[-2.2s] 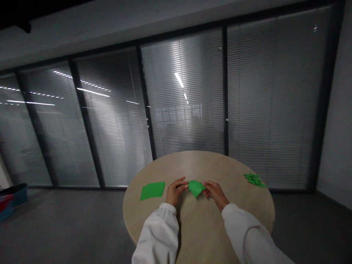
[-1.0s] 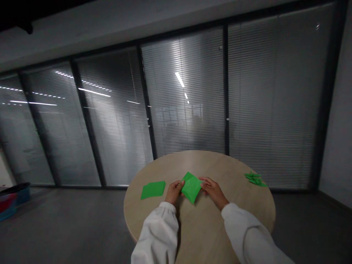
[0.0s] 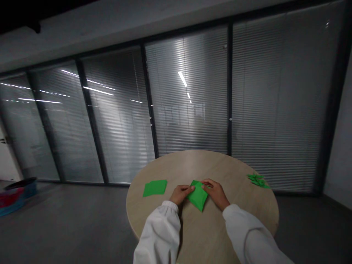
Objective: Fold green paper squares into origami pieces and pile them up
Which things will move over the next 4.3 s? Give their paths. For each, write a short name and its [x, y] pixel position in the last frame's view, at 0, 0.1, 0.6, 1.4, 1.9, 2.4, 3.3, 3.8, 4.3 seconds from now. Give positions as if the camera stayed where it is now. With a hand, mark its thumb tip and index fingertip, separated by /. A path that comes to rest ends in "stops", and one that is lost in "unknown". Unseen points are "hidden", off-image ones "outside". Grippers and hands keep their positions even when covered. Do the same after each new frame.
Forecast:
green origami paper: [197, 195] [197, 198] [194, 198] [191, 196] [195, 193] [197, 195] [197, 196] [197, 195] [197, 186]
left hand: [196, 188]/[195, 193] [196, 189]/[197, 193] [194, 189]/[194, 192] [193, 188]/[193, 188] [194, 200]/[193, 189] [194, 198]/[194, 192] [193, 204]/[195, 188] [192, 201]/[195, 192] [192, 187]/[193, 188]
right hand: [201, 186]/[201, 184] [200, 188]/[199, 186] [201, 190]/[196, 188] [198, 194]/[196, 191] [203, 194]/[200, 191] [202, 195]/[200, 193] [203, 196]/[200, 194] [203, 196]/[200, 194] [202, 185]/[200, 185]

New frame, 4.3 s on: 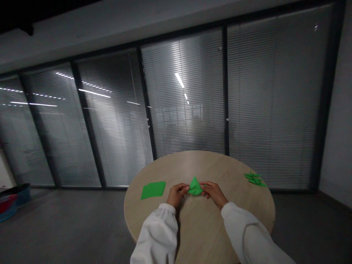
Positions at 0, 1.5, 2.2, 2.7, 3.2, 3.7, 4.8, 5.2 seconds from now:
green origami paper: [195, 187] [192, 190] [192, 194] [193, 187] [193, 186] [193, 187] [192, 185] [192, 184]
left hand: [190, 188]/[191, 189] [192, 191]/[188, 177] [195, 192]/[197, 186] [191, 191]/[187, 178] [192, 191]/[190, 181] [193, 190]/[191, 186] [186, 183]/[186, 178] [186, 182]/[187, 179]

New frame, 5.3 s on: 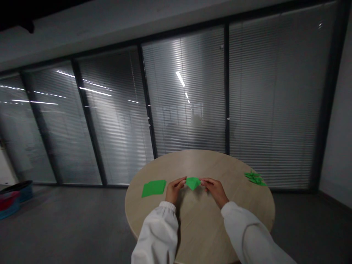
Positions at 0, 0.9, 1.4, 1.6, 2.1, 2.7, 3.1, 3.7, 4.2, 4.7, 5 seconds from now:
green origami paper: [193, 183] [193, 182] [192, 182] [192, 182] [193, 185] [196, 192] [191, 192] [194, 182] [194, 182] [194, 182] [193, 179]
left hand: [186, 181]/[187, 178] [184, 180]/[184, 180] [183, 181]/[183, 182] [184, 181]/[184, 184] [186, 182]/[185, 187] [190, 184]/[189, 189] [187, 181]/[191, 187] [189, 185]/[189, 179] [187, 185]/[185, 175] [186, 184]/[187, 183] [185, 183]/[185, 182]
right hand: [202, 182]/[199, 180] [204, 180]/[203, 182] [203, 182]/[202, 176] [203, 181]/[201, 178] [202, 180]/[200, 178] [201, 183]/[196, 178] [198, 190]/[196, 189] [202, 184]/[201, 183] stops

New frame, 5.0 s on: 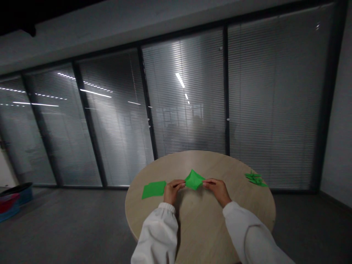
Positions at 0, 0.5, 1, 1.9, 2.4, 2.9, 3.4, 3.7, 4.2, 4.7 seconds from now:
green origami paper: [194, 180] [194, 180] [193, 179] [193, 180] [193, 181] [193, 181] [193, 181] [192, 182] [191, 183] [194, 191]
left hand: [185, 184]/[186, 183] [189, 187]/[187, 183] [189, 186]/[187, 181] [187, 184]/[186, 181] [187, 184]/[186, 182] [186, 183]/[185, 181] [183, 180]/[183, 178] [182, 179]/[183, 178] [188, 183]/[184, 181] [192, 188]/[187, 180]
right hand: [203, 184]/[202, 183] [203, 184]/[203, 180] [201, 185]/[203, 174] [202, 185]/[200, 180] [201, 185]/[200, 182] [203, 183]/[201, 179] [203, 182]/[202, 180] [203, 183]/[202, 182] [200, 185]/[199, 182] [200, 189]/[198, 184]

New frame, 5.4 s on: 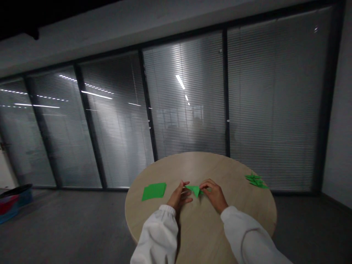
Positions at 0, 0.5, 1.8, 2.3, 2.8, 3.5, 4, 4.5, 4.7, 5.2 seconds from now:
green origami paper: [194, 190] [193, 190] [193, 198] [195, 188] [194, 189] [194, 192] [196, 193] [196, 195] [196, 194] [194, 192]
left hand: [182, 181]/[189, 183] [188, 188]/[186, 182] [189, 186]/[190, 181] [192, 190]/[191, 183] [191, 187]/[193, 186] [194, 187]/[195, 189] [196, 191]/[197, 189] [198, 196]/[195, 185] [199, 198]/[195, 189] [194, 191]/[193, 189]

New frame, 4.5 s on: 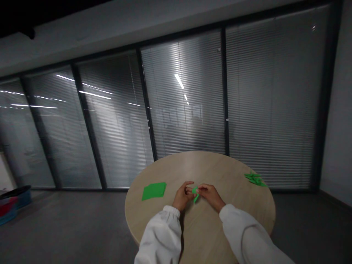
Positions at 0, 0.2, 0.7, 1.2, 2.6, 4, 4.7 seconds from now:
left hand: [198, 195]/[194, 184] [198, 196]/[195, 188] [193, 190]/[193, 188] [193, 189]/[192, 187] [200, 198]/[197, 201] [193, 190]/[193, 192] [194, 192]/[195, 189]

